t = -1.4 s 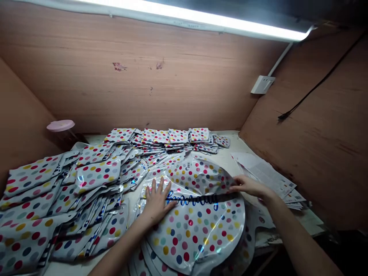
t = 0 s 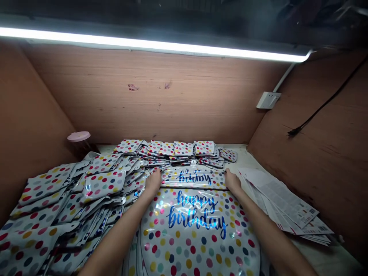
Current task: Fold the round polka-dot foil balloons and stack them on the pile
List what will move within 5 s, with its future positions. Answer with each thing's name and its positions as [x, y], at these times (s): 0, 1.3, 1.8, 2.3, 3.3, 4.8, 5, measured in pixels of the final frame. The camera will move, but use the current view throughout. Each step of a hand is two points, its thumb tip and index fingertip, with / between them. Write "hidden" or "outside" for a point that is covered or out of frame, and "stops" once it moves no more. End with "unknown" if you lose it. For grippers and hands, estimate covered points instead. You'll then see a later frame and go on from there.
polka-dot foil birthday balloon: [193, 178] [210, 133] outside [181, 234] [176, 224] [166, 231] [169, 231]
left hand: [158, 175]/[160, 173] [192, 135]/[189, 132] [178, 269]/[194, 265] [164, 247]/[163, 230] [172, 257]/[172, 233] [168, 228]/[165, 225] [169, 234]/[168, 228]
right hand: [226, 173]/[225, 174] [199, 198]/[203, 184] [211, 273]/[197, 263] [195, 230]/[192, 234] [191, 260]/[181, 243] [174, 232]/[172, 212] [176, 228]/[173, 210]

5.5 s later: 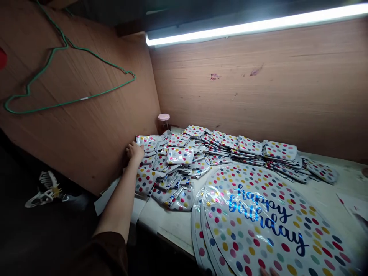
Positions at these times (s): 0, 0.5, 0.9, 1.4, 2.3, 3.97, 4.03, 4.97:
polka-dot foil birthday balloon: [265, 219] [265, 225] [257, 219] [251, 194] [249, 186] [319, 189] [287, 237] [242, 253]
left hand: [144, 142]/[138, 139] [157, 143]/[152, 139] outside/[271, 270] [259, 234]/[260, 207] [214, 177]/[219, 177] [309, 180]/[312, 174] [287, 213]/[299, 213] [245, 250]/[258, 252]

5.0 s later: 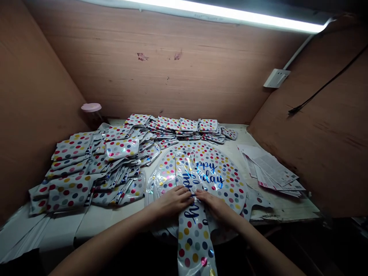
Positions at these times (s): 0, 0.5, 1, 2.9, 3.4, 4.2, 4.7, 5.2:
polka-dot foil birthday balloon: [193, 209] [191, 216] [185, 175] [187, 180] [193, 194] [182, 186] [172, 179] [77, 142]
left hand: [188, 205]/[196, 201] [183, 207]/[194, 201] [176, 181]/[175, 176] [191, 203]/[188, 181] [179, 208]/[186, 207] [178, 182]/[175, 176] [155, 171]/[155, 171] [104, 143]/[93, 135]
right hand: [206, 205]/[195, 198] [209, 214]/[194, 202] [199, 180]/[196, 177] [196, 198]/[196, 196] [206, 223]/[200, 217] [183, 189]/[181, 175] [198, 202]/[196, 185] [215, 232]/[203, 223]

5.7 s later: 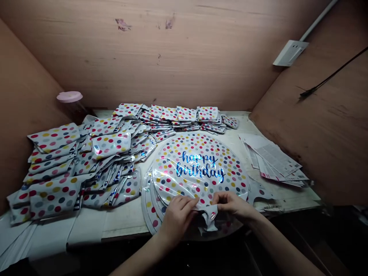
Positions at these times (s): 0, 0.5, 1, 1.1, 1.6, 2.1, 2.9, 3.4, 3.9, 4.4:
polka-dot foil birthday balloon: [200, 173] [199, 174] [194, 154] [194, 153] [194, 156] [198, 157] [196, 143] [190, 139] [218, 174] [195, 210]
left hand: [195, 212]/[199, 202] [192, 214]/[198, 212] [187, 184]/[189, 167] [187, 179]/[186, 161] [160, 164]/[165, 163] [163, 161]/[164, 160] [191, 146]/[192, 139] [201, 142]/[200, 140] [209, 154]/[227, 152] [190, 211]/[201, 209]
right hand: [214, 209]/[216, 208] [216, 195]/[218, 197] [201, 136]/[199, 138] [201, 139]/[199, 136] [234, 170]/[222, 163] [237, 167]/[234, 165] [219, 139]/[222, 139] [212, 140]/[209, 141] [244, 250]/[228, 255] [212, 194]/[219, 201]

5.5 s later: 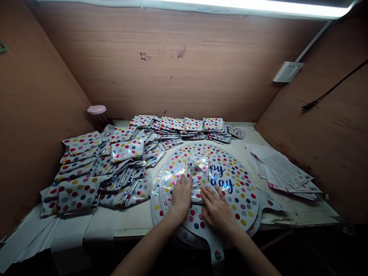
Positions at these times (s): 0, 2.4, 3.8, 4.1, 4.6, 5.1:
polka-dot foil birthday balloon: [194, 182] [114, 155] [97, 152] stops
polka-dot foil birthday balloon: [219, 184] [219, 184] [207, 181] [206, 168] [204, 168] [203, 165]
left hand: [186, 185]/[192, 177] [126, 164]/[122, 157] [171, 187]/[174, 188] [182, 174]/[182, 171] [203, 175]/[199, 158] [198, 182]/[198, 163]

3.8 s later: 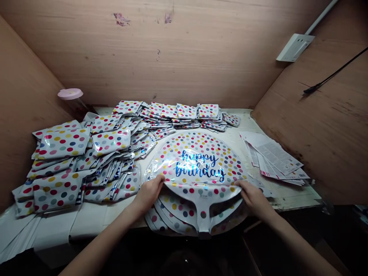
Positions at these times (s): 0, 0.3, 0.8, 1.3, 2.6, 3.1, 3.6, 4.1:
polka-dot foil birthday balloon: [200, 170] [199, 157] [198, 158] [197, 154] [193, 139] [212, 122] [202, 192] [190, 173]
left hand: [162, 179]/[165, 180] [173, 165]/[174, 162] [196, 166]/[191, 149] [191, 173]/[191, 154] [199, 149]/[202, 140] [204, 114]/[202, 115] [193, 190]/[204, 193] [177, 179]/[176, 170]
right hand: [240, 187]/[232, 185] [226, 160]/[227, 165] [225, 159]/[226, 165] [215, 172]/[206, 160] [225, 134]/[225, 135] [208, 162]/[208, 152] [213, 186]/[207, 173] [205, 174]/[202, 179]

